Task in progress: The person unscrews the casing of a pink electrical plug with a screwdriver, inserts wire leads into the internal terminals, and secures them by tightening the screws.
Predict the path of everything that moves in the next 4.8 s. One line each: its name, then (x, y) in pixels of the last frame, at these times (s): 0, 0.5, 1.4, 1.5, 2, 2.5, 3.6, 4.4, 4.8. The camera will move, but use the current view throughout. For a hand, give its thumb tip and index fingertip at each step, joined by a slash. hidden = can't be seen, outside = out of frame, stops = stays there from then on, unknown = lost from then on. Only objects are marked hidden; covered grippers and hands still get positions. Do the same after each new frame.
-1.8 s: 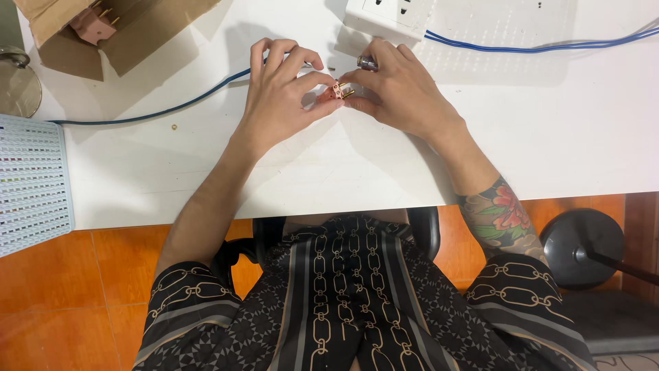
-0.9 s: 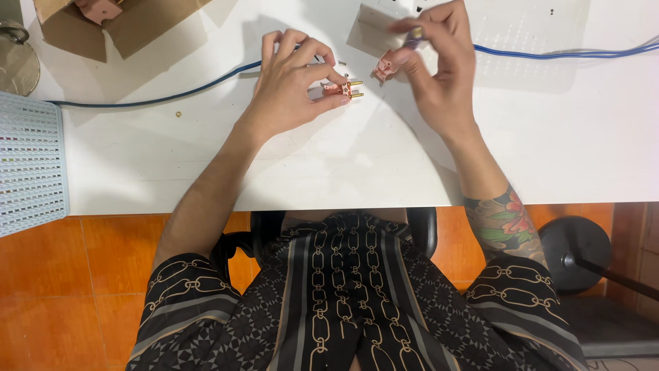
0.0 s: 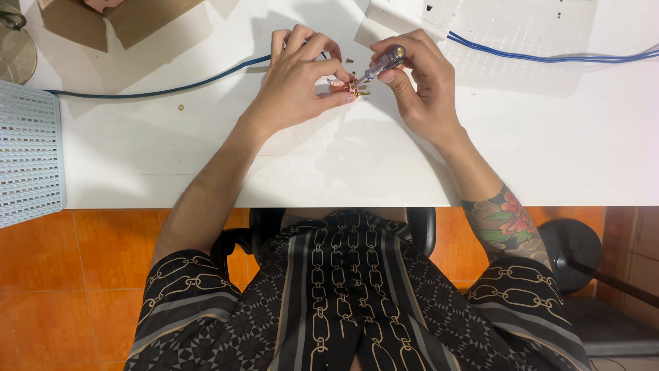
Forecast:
clear-handled screwdriver: (379, 66) (378, 66) (363, 79) (363, 78) (361, 77) hidden hidden (412, 72) (413, 66)
left hand: (358, 96)/(344, 88) (357, 97)/(345, 89) (357, 97)/(344, 89) (358, 98)/(340, 92) (354, 99)/(340, 85) (351, 99)/(339, 86) (352, 97)/(344, 80) (352, 82)/(347, 67) (355, 77)/(356, 56)
right hand: (383, 70)/(375, 51) (377, 69)/(376, 54) (367, 75)/(361, 62) (358, 67)/(364, 58) (365, 69)/(346, 48) (355, 77)/(351, 60) (360, 69)/(363, 46) (382, 77)/(398, 59) (386, 66)/(408, 60)

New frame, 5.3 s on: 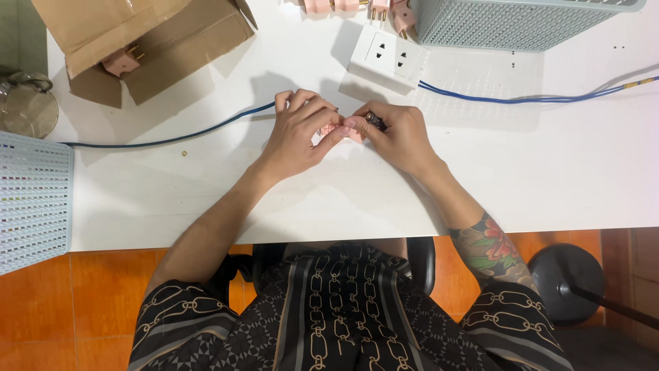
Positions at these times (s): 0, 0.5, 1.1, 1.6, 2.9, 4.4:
pink plug body with brass pins: (333, 131) (335, 132) (335, 131) (333, 132) (337, 126) (335, 112)
pink plug cover: (352, 133) (345, 108) (334, 126) (333, 129) (336, 121) (335, 109)
clear-handled screwdriver: (376, 121) (374, 118) (360, 129) (359, 131) (371, 125) (370, 115)
left hand: (348, 132)/(343, 125) (332, 109)/(328, 113) (319, 141)/(323, 111) (319, 136)/(318, 119) (336, 143)/(336, 117) (331, 117)/(337, 119)
right hand: (349, 118)/(356, 120) (350, 122)/(351, 100) (337, 136)/(340, 116) (336, 137)/(339, 118) (344, 127)/(347, 115) (344, 116)/(348, 111)

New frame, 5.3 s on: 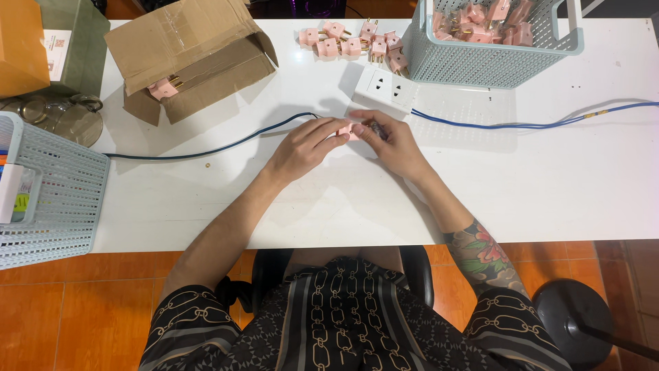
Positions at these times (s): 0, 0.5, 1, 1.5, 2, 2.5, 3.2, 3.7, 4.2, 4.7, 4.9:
pink plug body with brass pins: (347, 133) (322, 98) (325, 100) (334, 113) (343, 125) (345, 118) (321, 97) stops
pink plug cover: (347, 130) (322, 95) (326, 98) (335, 111) (344, 123) (346, 116) (322, 96) stops
clear-handled screwdriver: (377, 129) (362, 129) (354, 135) (368, 134) (371, 130) (369, 130) (391, 115) (364, 123) (359, 121) (357, 116) (361, 114)
small metal screw: (342, 129) (342, 129) (338, 132) (343, 128) hidden hidden (322, 98) (321, 95) (323, 97) (323, 97) hidden
left hand: (344, 136)/(347, 137) (314, 104)/(318, 91) (317, 101)/(322, 96) (328, 108)/(336, 110) (345, 117)/(351, 124) (347, 117)/(349, 117) (315, 99)/(322, 96) (313, 100)/(320, 95) (315, 100)/(321, 94) (316, 103)/(316, 95) (320, 105)/(315, 97)
right hand: (355, 129)/(353, 118) (349, 127)/(352, 121) (343, 133)/(343, 131) (345, 132)/(346, 127) (348, 126)/(347, 121) (352, 127)/(354, 122) (376, 115)/(375, 94) (362, 126)/(362, 119) (362, 127)/(354, 126) (365, 124)/(356, 121) (366, 121)/(361, 110)

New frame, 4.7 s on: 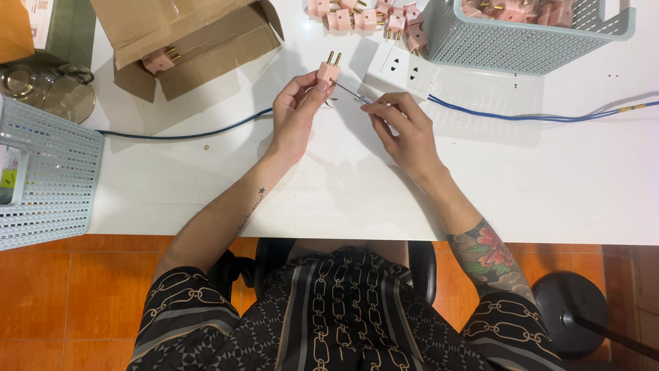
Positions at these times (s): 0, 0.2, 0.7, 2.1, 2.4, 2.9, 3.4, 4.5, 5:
pink plug body with brass pins: (326, 75) (326, 76) (329, 81) (335, 88) (337, 89) (335, 88) (336, 90) (335, 89) (327, 82)
pink plug cover: (328, 74) (329, 76) (332, 81) (338, 89) (340, 91) (338, 89) (339, 91) (337, 91) (328, 82)
left hand: (323, 85)/(323, 76) (327, 89)/(322, 79) (332, 94)/(325, 83) (334, 102)/(328, 92) (337, 105)/(331, 95) (333, 104)/(329, 94) (335, 105)/(330, 94) (330, 103)/(329, 93) (325, 97)/(313, 77)
right hand: (376, 111)/(366, 108) (376, 108)/(372, 96) (371, 106)/(373, 99) (362, 112)/(365, 105) (360, 115)/(369, 106) (361, 115)/(362, 107) (364, 111)/(358, 110) (367, 111)/(357, 120) (369, 113)/(367, 101)

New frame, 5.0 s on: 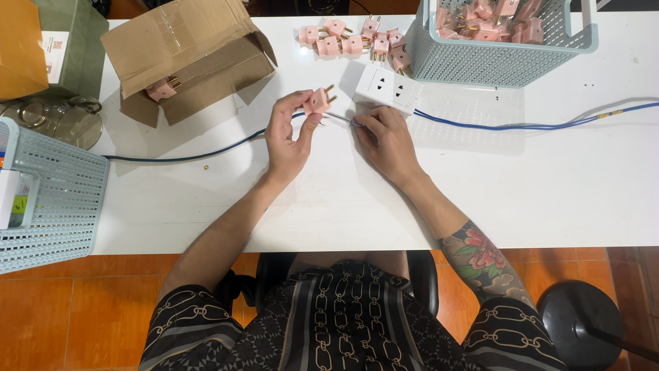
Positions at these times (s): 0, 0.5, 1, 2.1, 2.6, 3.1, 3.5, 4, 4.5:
pink plug body with brass pins: (317, 102) (340, 121) (347, 125) (209, 83) hidden hidden hidden hidden hidden
pink plug cover: (318, 102) (341, 119) (347, 124) (209, 83) hidden hidden hidden hidden hidden
left hand: (316, 116)/(304, 97) (334, 130)/(331, 115) (339, 134)/(341, 115) (282, 101)/(263, 77) (275, 107)/(272, 93) (276, 99)/(259, 86) (274, 110)/(268, 87) (289, 102)/(286, 88) (292, 101)/(291, 85)
right hand: (360, 129)/(357, 118) (356, 129)/(361, 96) (351, 133)/(352, 108) (215, 87)/(215, 80) (204, 70)/(213, 72) unknown

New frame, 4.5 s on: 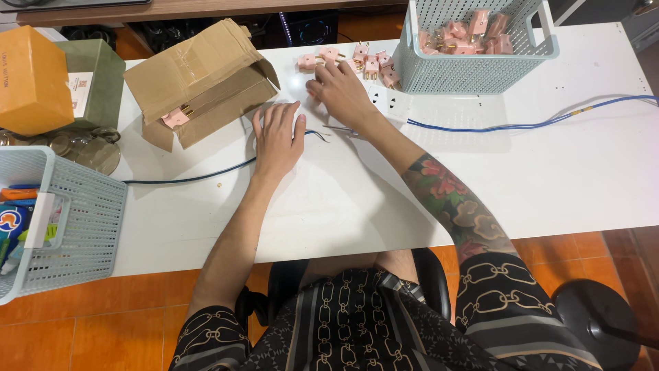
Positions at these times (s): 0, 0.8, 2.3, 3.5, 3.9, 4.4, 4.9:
clear-handled screwdriver: (351, 131) (358, 124) (382, 110) (354, 135) stops
pink two-pin plug: hidden (306, 112) (348, 152) (350, 158) stops
left hand: (301, 118)/(299, 104) (308, 113)/(310, 99) (353, 152)/(347, 144) (359, 164)/(357, 149) (356, 167)/(357, 150) (354, 167)/(354, 152) (356, 169)/(353, 154)
right hand: (315, 88)/(316, 87) (359, 128)/(360, 118) (380, 115)/(395, 86) (353, 144)/(356, 128) (358, 141)/(350, 128) stops

